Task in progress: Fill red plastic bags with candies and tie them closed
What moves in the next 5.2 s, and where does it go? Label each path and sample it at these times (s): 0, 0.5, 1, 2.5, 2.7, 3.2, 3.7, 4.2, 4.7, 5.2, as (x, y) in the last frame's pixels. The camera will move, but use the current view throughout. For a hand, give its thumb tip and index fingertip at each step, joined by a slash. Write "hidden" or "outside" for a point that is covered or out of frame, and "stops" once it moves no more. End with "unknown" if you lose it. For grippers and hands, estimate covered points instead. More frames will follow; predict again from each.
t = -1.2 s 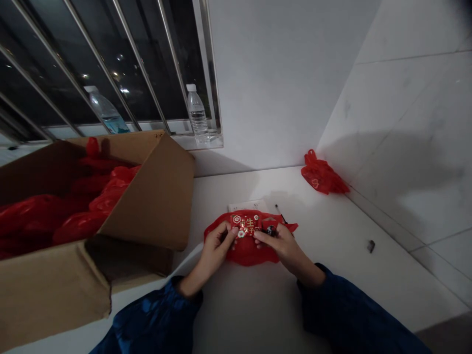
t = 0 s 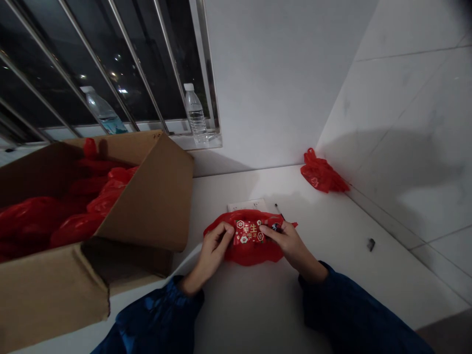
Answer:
red candy packet with white patterns: (249, 232) (221, 224) (234, 232) hidden hidden hidden hidden hidden hidden hidden
red and gold wrapped candy: hidden (258, 235) (258, 235) (247, 223) (248, 222) (253, 226) (252, 237) (251, 229) stops
left hand: (234, 229)/(231, 241) (220, 217)/(220, 228) (226, 224)/(226, 219) (239, 217)/(239, 220) (240, 217)/(242, 220) (251, 229)/(246, 216) (250, 228)/(253, 228) (254, 232)/(248, 238) (252, 228)/(251, 235) (254, 233)/(255, 237)
right hand: (261, 227)/(259, 228) (277, 213)/(272, 210) (275, 216)/(269, 215) (257, 226)/(256, 230) (259, 228)/(254, 230) (268, 218)/(262, 226) (258, 232)/(257, 234) (263, 224)/(267, 235) (263, 224)/(268, 235) (257, 232)/(256, 239)

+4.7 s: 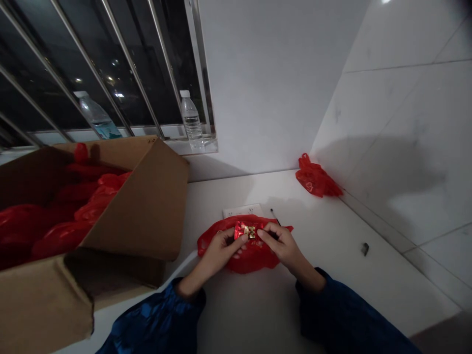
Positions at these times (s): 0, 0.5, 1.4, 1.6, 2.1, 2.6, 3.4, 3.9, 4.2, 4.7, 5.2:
red plastic bag: (245, 251) (245, 251) (245, 251) (245, 251) (245, 251) (244, 249) (266, 260) (256, 285) (255, 265) (252, 258) (250, 253)
red and gold wrapped candy: (247, 232) (249, 233) (247, 235) (245, 248) (245, 248) (245, 248) hidden hidden hidden hidden hidden
dark wrapped candy with white mark: hidden hidden hidden (276, 238) (256, 241) (256, 241) hidden hidden hidden hidden hidden
left hand: (248, 235)/(247, 242) (250, 240)/(251, 244) (240, 229)/(239, 237) (236, 230)/(237, 225) (235, 232)/(237, 228) (203, 252)/(196, 235) (197, 181)/(203, 175) (238, 190)/(240, 184) (249, 222)/(243, 199) (241, 210)/(247, 204) (224, 209)/(222, 205)
right hand: (259, 231)/(264, 242) (253, 239)/(252, 246) (262, 230)/(261, 237) (275, 221)/(265, 217) (268, 225)/(263, 214) (288, 228)/(296, 237) (310, 164)/(303, 167) (236, 201)/(233, 184) (248, 190)/(238, 195) (256, 216)/(249, 218) (289, 252)/(286, 247)

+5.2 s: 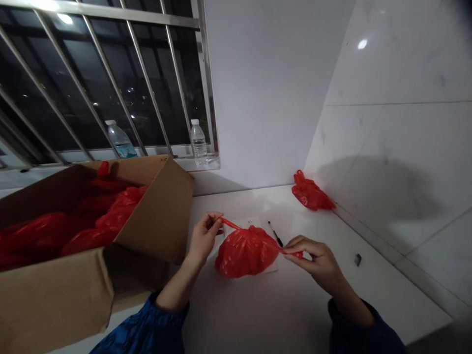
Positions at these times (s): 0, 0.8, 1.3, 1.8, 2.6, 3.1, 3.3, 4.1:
left hand: (226, 217)/(224, 215) (243, 251)/(244, 234) stops
right hand: (282, 256)/(279, 251) (244, 265)/(245, 232) (241, 268)/(242, 237) (242, 267)/(242, 238) (246, 262)/(242, 238) stops

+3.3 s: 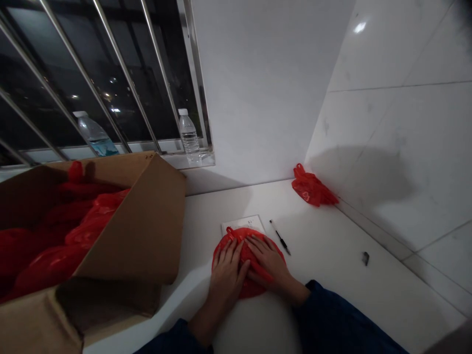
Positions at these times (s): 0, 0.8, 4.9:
right hand: (248, 269)/(243, 242) (248, 267)/(244, 244) (305, 185)/(306, 184)

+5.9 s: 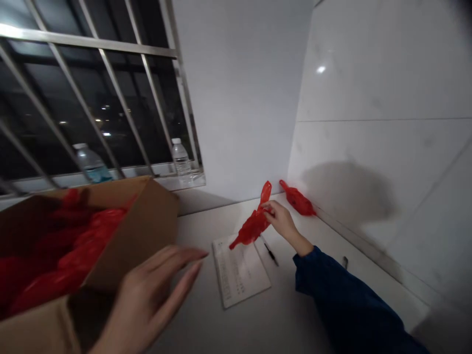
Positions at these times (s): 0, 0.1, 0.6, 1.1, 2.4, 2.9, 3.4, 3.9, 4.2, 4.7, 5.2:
red plastic bag: (253, 225) (241, 239) (224, 266) (232, 279) (248, 273) (244, 288) (247, 282) stops
left hand: (201, 263)/(206, 254) (218, 246)/(223, 241) (206, 256)/(208, 262) (226, 267)/(230, 266) unknown
right hand: (266, 213)/(261, 208) (257, 222)/(253, 216) (254, 252)/(249, 252) (239, 269)/(239, 266) (276, 249)/(281, 249) (275, 280)/(267, 286) (281, 279)/(271, 265) (275, 282)/(268, 264) (275, 281)/(267, 264) (270, 281)/(262, 258) (267, 269)/(260, 258)

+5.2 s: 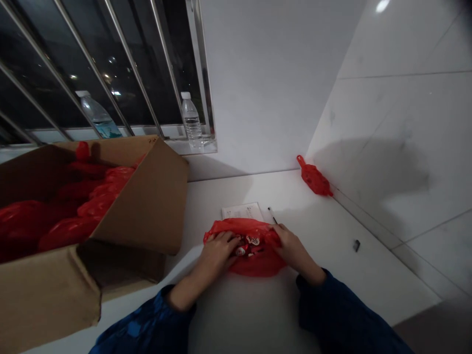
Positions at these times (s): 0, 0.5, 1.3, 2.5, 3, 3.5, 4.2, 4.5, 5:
red plastic bag: (249, 248) (253, 248) (255, 247) (245, 234) (248, 232) (242, 240) (234, 230) (233, 227) (242, 235)
left hand: (237, 254)/(241, 245) (255, 258)/(256, 244) (224, 239)/(217, 231) (238, 209)/(236, 189) (238, 208)/(240, 213) (236, 195)/(243, 195) (203, 182)/(203, 178) (206, 184)/(206, 176) (233, 229)/(231, 209)
right hand: (272, 240)/(266, 229) (271, 242)/(265, 220) (298, 236)/(301, 235) (237, 203)/(227, 194) (254, 190)/(249, 207) (256, 204)/(246, 202) (269, 220)/(264, 222) (262, 217)/(262, 214) (243, 250)/(243, 209)

